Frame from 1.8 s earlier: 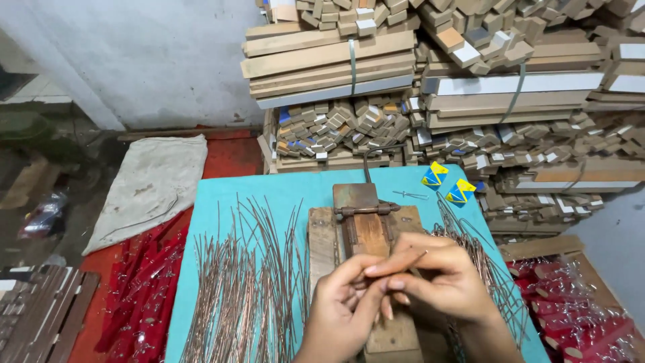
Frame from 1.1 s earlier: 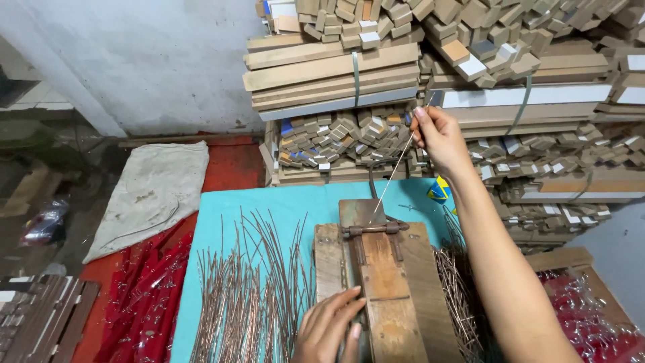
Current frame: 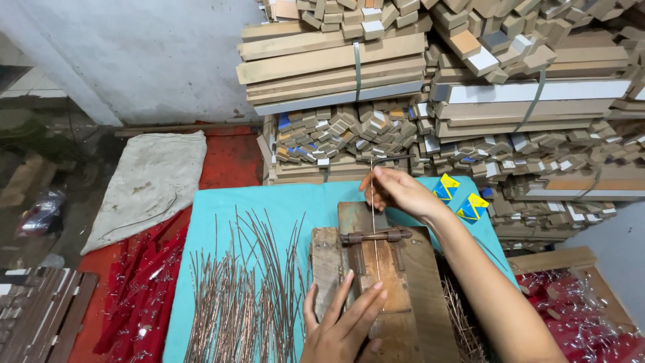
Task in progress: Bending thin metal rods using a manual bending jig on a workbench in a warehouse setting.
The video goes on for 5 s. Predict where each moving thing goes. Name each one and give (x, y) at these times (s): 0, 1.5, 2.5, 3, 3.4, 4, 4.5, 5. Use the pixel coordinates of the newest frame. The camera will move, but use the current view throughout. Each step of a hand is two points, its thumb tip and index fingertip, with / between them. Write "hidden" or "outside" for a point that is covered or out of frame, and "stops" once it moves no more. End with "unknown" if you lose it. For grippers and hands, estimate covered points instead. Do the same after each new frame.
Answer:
bent metal jig lever: (375, 164) (452, 293) (427, 102) (383, 171) (375, 176) stops
thin copper rod: (374, 222) (385, 287) (386, 303) (384, 297) (380, 281) (382, 210) (459, 238) hidden
left hand: (385, 335)/(385, 293) (396, 357)/(393, 293) outside/(392, 307) outside/(389, 304) (382, 356)/(386, 297) (381, 352)/(371, 291) (357, 334)/(341, 283) (269, 346)/(244, 317)
right hand: (374, 169)/(363, 190) (501, 340)/(482, 358) (410, 114)/(431, 76) (367, 180)/(376, 158) (374, 238)/(364, 238) (409, 183)/(404, 185) (462, 256)/(455, 241) (458, 319)/(443, 306)

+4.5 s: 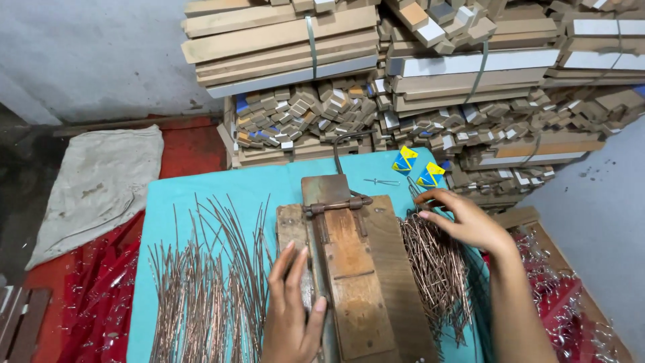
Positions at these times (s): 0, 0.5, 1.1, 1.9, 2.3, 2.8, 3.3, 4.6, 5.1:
bent metal jig lever: (337, 146) (337, 146) (337, 146) (337, 146) (337, 146) (337, 146) (337, 146) (350, 75) (429, 227)
thin copper rod: hidden hidden (228, 300) (356, 279) (386, 168) (361, 129) (336, 196) (343, 206) (350, 246)
left hand: (324, 296)/(305, 251) (242, 328)/(213, 302) (228, 320)/(226, 311) (343, 302)/(346, 297) (363, 314)/(358, 274) (362, 323)/(359, 287) (369, 327)/(355, 272) (359, 315)/(352, 264) (361, 309)/(335, 263)
right hand: (421, 216)/(414, 203) (418, 272)/(405, 262) (430, 284)/(416, 273) (352, 308)/(343, 286) (415, 129)/(412, 143) (366, 100)/(362, 110) (330, 164)/(332, 174) (359, 75)/(349, 76) (438, 300)/(440, 301)

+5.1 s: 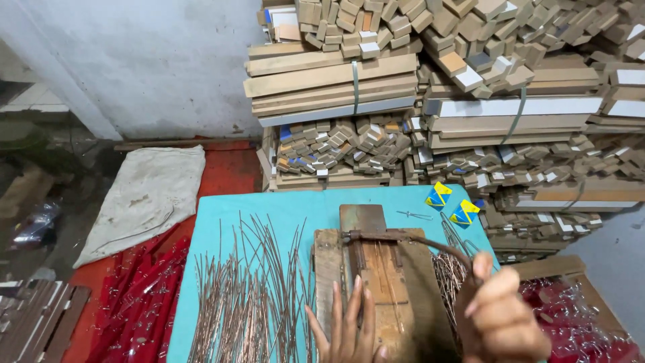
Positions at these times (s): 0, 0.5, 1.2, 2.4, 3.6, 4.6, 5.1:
bent metal jig lever: (469, 264) (474, 272) (381, 169) (373, 182) stops
thin copper rod: (386, 277) (387, 274) (386, 266) (430, 176) hidden hidden hidden
thin copper rod: hidden hidden hidden hidden (446, 200) (378, 212) (377, 228)
left hand: (394, 341)/(371, 292) (389, 338)/(401, 303) (383, 352)/(399, 305) (280, 357)/(271, 355) (388, 346)/(387, 315) (381, 331)/(378, 293) (394, 330)/(394, 285)
right hand: (477, 338)/(478, 340) (474, 334)/(474, 347) (368, 173)/(379, 161) (429, 188)/(440, 215) (430, 206)/(425, 229) (371, 192)/(372, 207) (377, 193)/(367, 198)

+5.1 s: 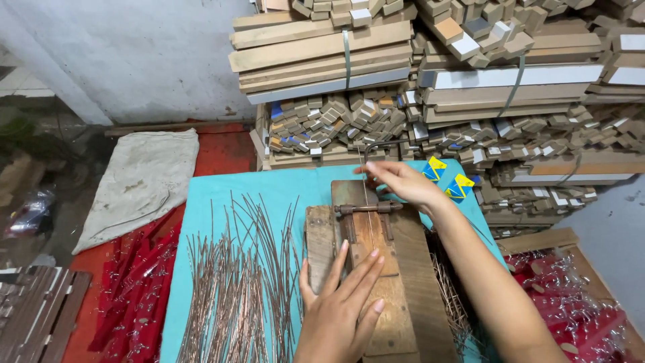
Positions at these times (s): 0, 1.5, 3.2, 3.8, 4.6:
bent metal jig lever: (363, 154) (457, 268) (366, 156) stops
thin copper rod: (367, 202) (369, 236) (372, 233) (471, 206) hidden
left hand: (382, 301)/(383, 258) (361, 306)/(377, 256) (369, 298)/(370, 253) (254, 334)/(236, 309) (224, 327)/(226, 321)
right hand: (368, 166)/(358, 172) (446, 331)/(454, 342) (373, 205)/(368, 205) (463, 172)/(461, 184) (470, 250)/(465, 245)

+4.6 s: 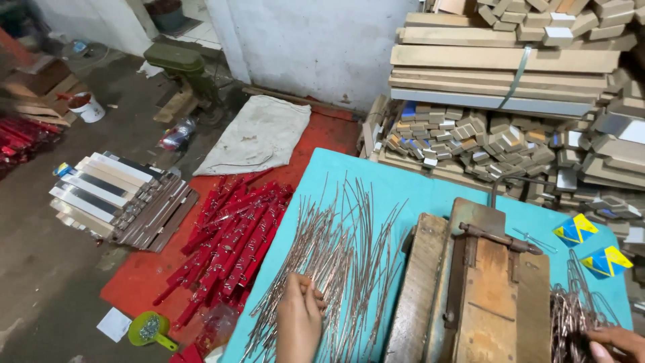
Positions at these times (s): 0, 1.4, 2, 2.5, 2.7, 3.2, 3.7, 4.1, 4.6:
bent metal jig lever: (495, 187) (495, 187) (495, 187) (495, 187) (502, 188) outside (602, 356) outside (519, 166)
thin copper rod: (314, 274) (535, 181) (504, 223) (506, 220) (508, 218) (499, 267) (500, 263) stops
left hand: (312, 289)/(314, 285) (474, 360)/(485, 345) (498, 335)/(503, 290) (495, 337)/(508, 291) (497, 338)/(511, 290) (485, 330)/(475, 265) (484, 336)/(503, 292) (489, 337)/(496, 290) (484, 333)/(495, 288)
right hand: (591, 340)/(585, 331) (533, 172)/(524, 187) (500, 221)/(482, 224) (517, 186)/(511, 200) (505, 171)/(497, 187) outside outside outside (507, 174)/(520, 163)

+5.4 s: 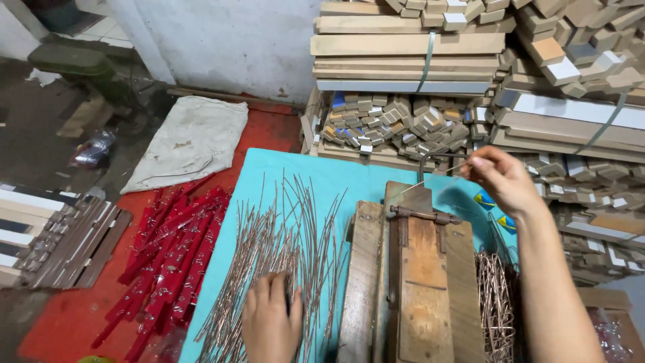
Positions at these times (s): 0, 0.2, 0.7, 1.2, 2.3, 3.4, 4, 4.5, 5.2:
bent metal jig lever: (421, 163) (421, 163) (421, 163) (421, 163) (421, 163) (421, 163) (429, 166) (544, 193) (533, 147)
thin copper rod: (433, 176) (503, 235) hidden hidden hidden hidden hidden hidden hidden
thin copper rod: hidden hidden hidden (315, 282) (453, 168) (423, 203) (429, 201) (424, 245) (426, 246)
left hand: (304, 289)/(288, 275) (301, 298)/(281, 296) (287, 292)/(281, 291) (319, 288)/(323, 284) (389, 307)/(397, 309) (425, 304)/(428, 265) (425, 308)/(428, 267) (422, 308)/(403, 251) (428, 324)/(433, 280)
right hand: (475, 165)/(470, 164) (512, 213)/(502, 213) (508, 279)/(497, 267) (431, 292)/(417, 273) (473, 123)/(468, 130) (430, 164)/(425, 175) (433, 141)/(428, 153) (596, 274)/(575, 256) (583, 159)/(574, 149)

